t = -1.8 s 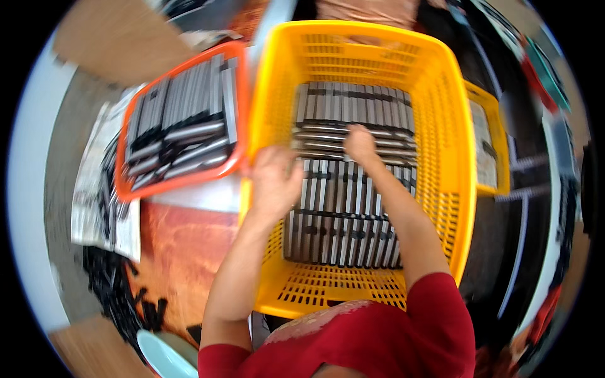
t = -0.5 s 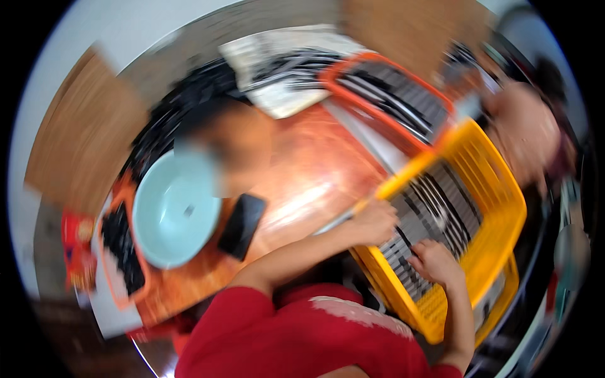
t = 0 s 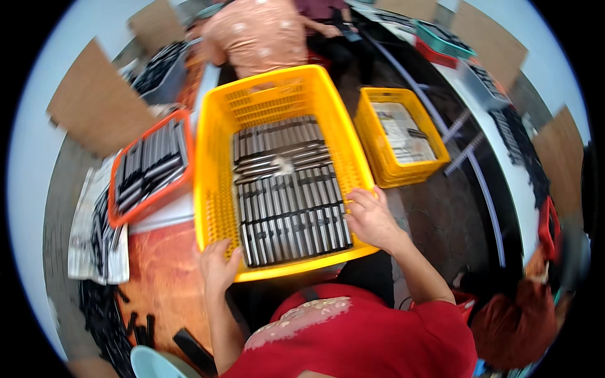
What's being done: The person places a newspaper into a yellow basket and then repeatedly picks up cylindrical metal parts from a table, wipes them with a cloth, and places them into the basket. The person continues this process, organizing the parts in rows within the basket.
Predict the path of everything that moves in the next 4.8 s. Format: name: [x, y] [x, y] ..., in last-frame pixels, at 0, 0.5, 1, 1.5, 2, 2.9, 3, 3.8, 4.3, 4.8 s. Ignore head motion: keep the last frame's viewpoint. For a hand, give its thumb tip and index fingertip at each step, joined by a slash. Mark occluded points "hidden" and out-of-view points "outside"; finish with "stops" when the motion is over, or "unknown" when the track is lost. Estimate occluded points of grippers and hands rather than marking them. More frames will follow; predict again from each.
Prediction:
newspaper sheet: [167, 108] [167, 108] [167, 108] [167, 108] [167, 108] [171, 99] [170, 99] [202, 64] [244, 167] [256, 185]
left hand: [239, 250]/[229, 243] [235, 250]/[225, 243] [235, 250]/[226, 243] [240, 249]/[229, 244] [231, 242]/[222, 236] [168, 119]/[167, 117] [167, 120]/[166, 117] [268, 196]/[268, 187] [310, 271]/[308, 266] [251, 223]/[241, 200]
right hand: [349, 219]/[350, 211] [345, 225]/[353, 226] [427, 351]/[400, 341] outside [330, 280]/[327, 275] [349, 205]/[354, 203] [349, 205]/[353, 203] [344, 199]/[347, 196] [319, 125]/[301, 147] [307, 160]/[305, 155]

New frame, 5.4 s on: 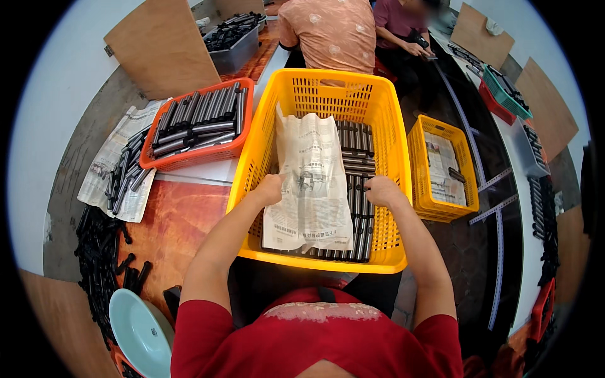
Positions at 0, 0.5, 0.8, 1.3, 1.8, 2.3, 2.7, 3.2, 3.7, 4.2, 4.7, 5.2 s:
newspaper sheet: [308, 181] [327, 188] [319, 188] [329, 174] [326, 175] [320, 179] [324, 178] [327, 181] [322, 180] [320, 185] [314, 189] [314, 189]
left hand: [275, 191]/[283, 179] [325, 168]/[343, 144] [293, 133]/[289, 85] [276, 173]/[285, 160] [278, 198]/[278, 194] [293, 193]/[290, 174] [325, 208]/[314, 182] [330, 217]/[324, 186] [321, 243]/[326, 207] [312, 229]/[311, 201] [223, 224]/[214, 208] [200, 177]/[191, 167]
right hand: [372, 192]/[369, 189] [369, 176]/[374, 174] [369, 157]/[364, 167] [383, 169]/[378, 157] [377, 184]/[376, 178] [368, 187]/[370, 186] [367, 189]/[370, 189] [364, 191]/[368, 190] [363, 192]/[368, 190] [365, 190]/[370, 186] [369, 188]/[371, 182] [367, 183]/[368, 178]

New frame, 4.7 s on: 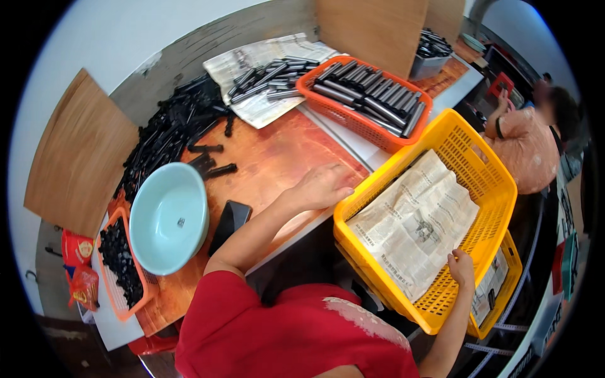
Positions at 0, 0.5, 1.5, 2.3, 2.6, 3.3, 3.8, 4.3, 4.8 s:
metal cylinder with black cap: hidden hidden [344, 94] [420, 191] [419, 262] [413, 277] [430, 243] [376, 212] [359, 219]
left hand: [353, 194]/[351, 175] [359, 141]/[354, 126] [347, 106]/[352, 98] [412, 174]/[418, 179] [413, 253]/[416, 266] [392, 286]/[398, 285] [411, 258]/[411, 246] [368, 205]/[372, 195] [367, 207]/[371, 199]
right hand: [452, 256]/[454, 253] [454, 252]/[457, 248] [450, 260]/[450, 260] [453, 249]/[454, 247] [437, 256]/[441, 256] [426, 278]/[427, 285] [435, 239]/[433, 240] [381, 199]/[381, 202] [357, 217]/[369, 216]

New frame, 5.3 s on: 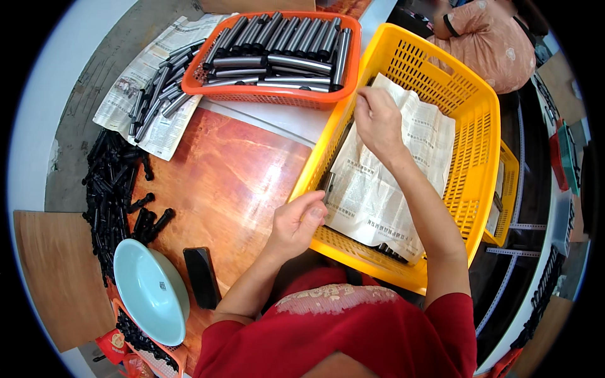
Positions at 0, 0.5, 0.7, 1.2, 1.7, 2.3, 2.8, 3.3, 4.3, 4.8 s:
metal cylinder with black cap: [301, 64] [293, 64] [300, 64] [369, 236] [387, 246] [352, 192] [329, 200] [330, 196] stops
left hand: [317, 209]/[323, 193] [328, 215]/[328, 198] [332, 216]/[333, 196] [360, 260]/[363, 229] [374, 271]/[368, 252] [320, 198]/[318, 175] [320, 201]/[318, 181] [318, 199]/[319, 180] [324, 203]/[322, 182] [326, 204]/[323, 183]
right hand: [356, 101]/[356, 97] [313, 76]/[314, 71] [313, 69]/[322, 69] [389, 213]/[392, 212] [414, 216]/[417, 228] [355, 168]/[360, 169] [332, 189]/[339, 193] [333, 184]/[334, 169] [341, 42]/[346, 32] [332, 37]/[342, 38]

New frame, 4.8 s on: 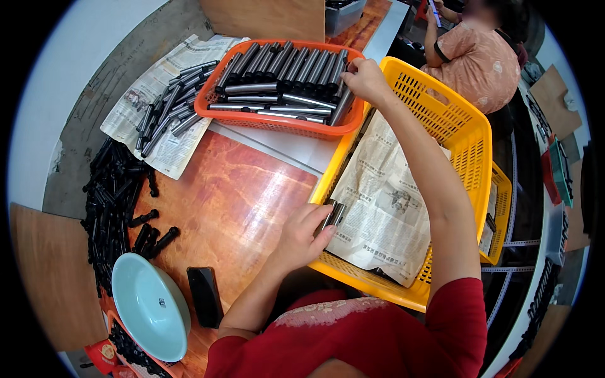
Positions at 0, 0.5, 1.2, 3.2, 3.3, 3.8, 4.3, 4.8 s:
metal cylinder with black cap: [344, 100] [438, 282] [419, 308] [347, 231] [346, 232] [348, 233] stops
left hand: [332, 229]/[330, 209] [339, 233]/[322, 194] [362, 289]/[364, 286] [334, 233]/[332, 222] stops
right hand: [341, 71]/[349, 72] [389, 151]/[390, 151] [419, 247]/[419, 255] [346, 211]/[352, 207] [347, 211]/[350, 207] [340, 205]/[343, 202] [335, 205]/[342, 205] [331, 198]/[336, 199]

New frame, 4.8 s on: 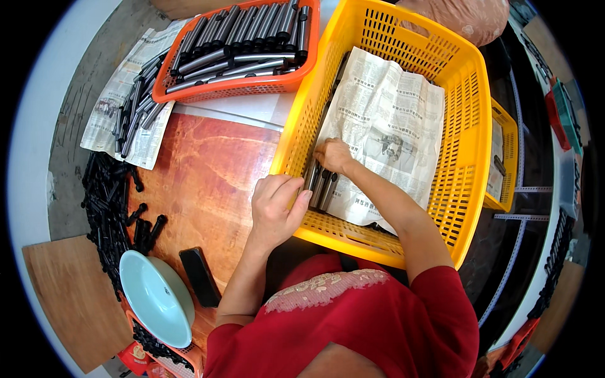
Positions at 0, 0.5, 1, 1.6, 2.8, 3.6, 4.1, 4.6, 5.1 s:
metal cylinder with black cap: [203, 61] [203, 61] [203, 61] [203, 61] [202, 63] [344, 200] [357, 206] [353, 174] [339, 188]
right hand: [315, 154]/[322, 154] [314, 155]/[323, 155] [316, 156]/[321, 155] [327, 160]/[333, 159] [223, 66]/[233, 57] [381, 199]/[391, 179] [389, 164]/[392, 183] [354, 140]/[362, 147] [342, 161]/[353, 176]

